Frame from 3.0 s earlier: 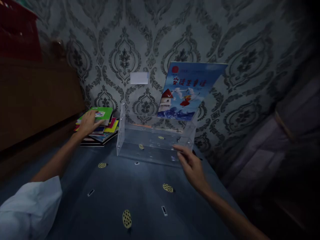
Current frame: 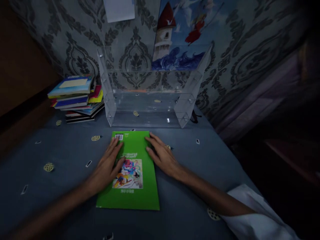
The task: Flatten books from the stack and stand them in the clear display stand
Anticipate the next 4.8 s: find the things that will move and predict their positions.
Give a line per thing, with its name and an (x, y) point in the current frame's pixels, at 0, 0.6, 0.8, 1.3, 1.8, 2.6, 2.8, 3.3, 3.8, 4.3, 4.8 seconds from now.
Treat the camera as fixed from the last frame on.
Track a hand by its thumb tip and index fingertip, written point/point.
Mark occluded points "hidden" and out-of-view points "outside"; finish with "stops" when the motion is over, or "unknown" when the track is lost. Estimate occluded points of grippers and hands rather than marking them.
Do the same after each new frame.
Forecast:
green illustrated book: (130, 169) (140, 163) (140, 164) (141, 163) (142, 162) (139, 164) stops
left hand: (123, 158)/(124, 142) (128, 144)/(128, 132) (128, 143)/(128, 132) (142, 138)/(145, 130) (153, 136)/(159, 131) (151, 138)/(158, 134) (151, 139)/(158, 134) (154, 145)/(161, 141) (155, 155)/(162, 149) (157, 166)/(166, 160) (159, 188)/(171, 181)
right hand: (148, 148)/(144, 138) (157, 146)/(154, 136) (156, 145)/(152, 134) (159, 142)/(155, 128) (161, 139)/(158, 125) (161, 139)/(157, 125) (160, 139)/(156, 126) (161, 140)/(154, 127) (159, 139)/(153, 130) (157, 141)/(152, 132) (153, 143)/(151, 132)

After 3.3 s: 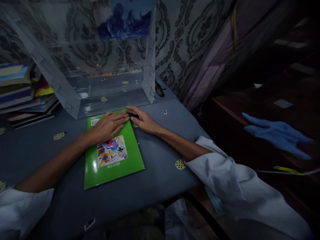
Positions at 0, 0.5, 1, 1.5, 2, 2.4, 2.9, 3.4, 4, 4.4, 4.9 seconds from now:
left hand: (124, 125)/(132, 119) (126, 133)/(134, 127) (128, 143)/(138, 135) (132, 161)/(143, 151) (133, 177)/(147, 168) (129, 176)/(141, 164) (91, 128)/(97, 120) (86, 138)/(94, 128) (76, 188)/(89, 173) (77, 204)/(90, 192) (121, 193)/(134, 180)
right hand: (132, 119)/(123, 108) (130, 119)/(123, 112) (128, 121)/(123, 114) (125, 124)/(122, 114) (126, 128)/(124, 116) (126, 139)/(122, 126) stops

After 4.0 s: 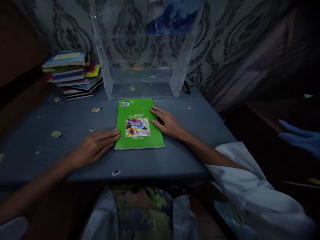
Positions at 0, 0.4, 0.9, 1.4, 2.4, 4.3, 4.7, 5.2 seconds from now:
green illustrated book: (138, 123) (138, 123) (138, 123) (138, 123) (136, 175) (135, 124) stops
left hand: (111, 145)/(122, 136) (111, 155)/(125, 146) (145, 157)/(157, 151) (149, 147)/(157, 135) (119, 207)/(129, 166) (122, 121)/(116, 108) (119, 121)/(119, 114) (122, 116)/(122, 107)
right hand: (151, 121)/(148, 110) (150, 121)/(148, 110) (151, 121)/(148, 110) (151, 121)/(148, 111) (166, 211)/(155, 171) (154, 122)/(153, 122) (153, 122)/(151, 116) (150, 118)/(146, 109)

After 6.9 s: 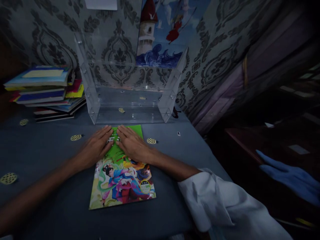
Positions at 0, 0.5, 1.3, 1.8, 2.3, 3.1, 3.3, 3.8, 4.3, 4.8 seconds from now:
left hand: (113, 142)/(113, 131) (114, 142)/(114, 131) (127, 135)/(129, 126) (134, 134)/(138, 126) (138, 140)/(142, 131) (144, 168)/(150, 154) (145, 180)/(152, 163) (144, 211)/(154, 188) (124, 221)/(138, 202) (83, 228)/(102, 216)
right hand: (115, 142)/(114, 131) (130, 140)/(130, 128) (131, 137)/(130, 126) (137, 141)/(133, 130) (141, 150)/(135, 137) (150, 182)/(142, 161) (153, 194)/(144, 171) (162, 219)/(154, 194) (162, 215)/(152, 195) (109, 238)/(92, 218)

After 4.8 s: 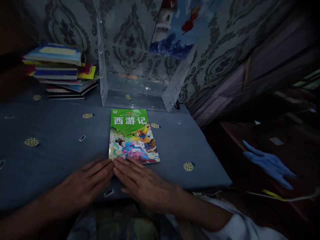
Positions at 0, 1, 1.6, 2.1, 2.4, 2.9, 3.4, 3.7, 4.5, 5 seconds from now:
left hand: (101, 180)/(115, 175) (119, 127)/(120, 119) (119, 120)/(121, 112) (120, 121)/(121, 112) (120, 121)/(121, 113) (132, 119)/(133, 112) (141, 118)/(144, 111) (141, 118)/(144, 111) (150, 142)/(153, 130) (151, 173)/(156, 153)
right hand: (122, 187)/(110, 172) (154, 172)/(145, 156) (119, 125)/(115, 115) (137, 120)/(135, 111) (139, 119)/(138, 111) (147, 113)/(141, 108) (148, 114)/(142, 108) (148, 116)/(142, 109) (156, 146)/(150, 136) (160, 175)/(154, 161)

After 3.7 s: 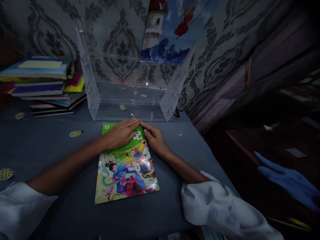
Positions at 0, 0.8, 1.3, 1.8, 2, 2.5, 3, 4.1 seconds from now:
left hand: (135, 133)/(139, 123) (146, 164)/(149, 148) (147, 210)/(153, 181) (145, 217)/(154, 188) (132, 187)/(141, 173) (103, 138)/(107, 127) (91, 198)/(103, 173) (108, 141)/(114, 132)
right hand: (143, 130)/(136, 122) (152, 170)/(144, 157) (158, 212)/(149, 197) (159, 214)/(147, 205) (158, 216)/(146, 205) (157, 216)/(145, 202) (157, 217)/(144, 204) (118, 146)/(114, 135)

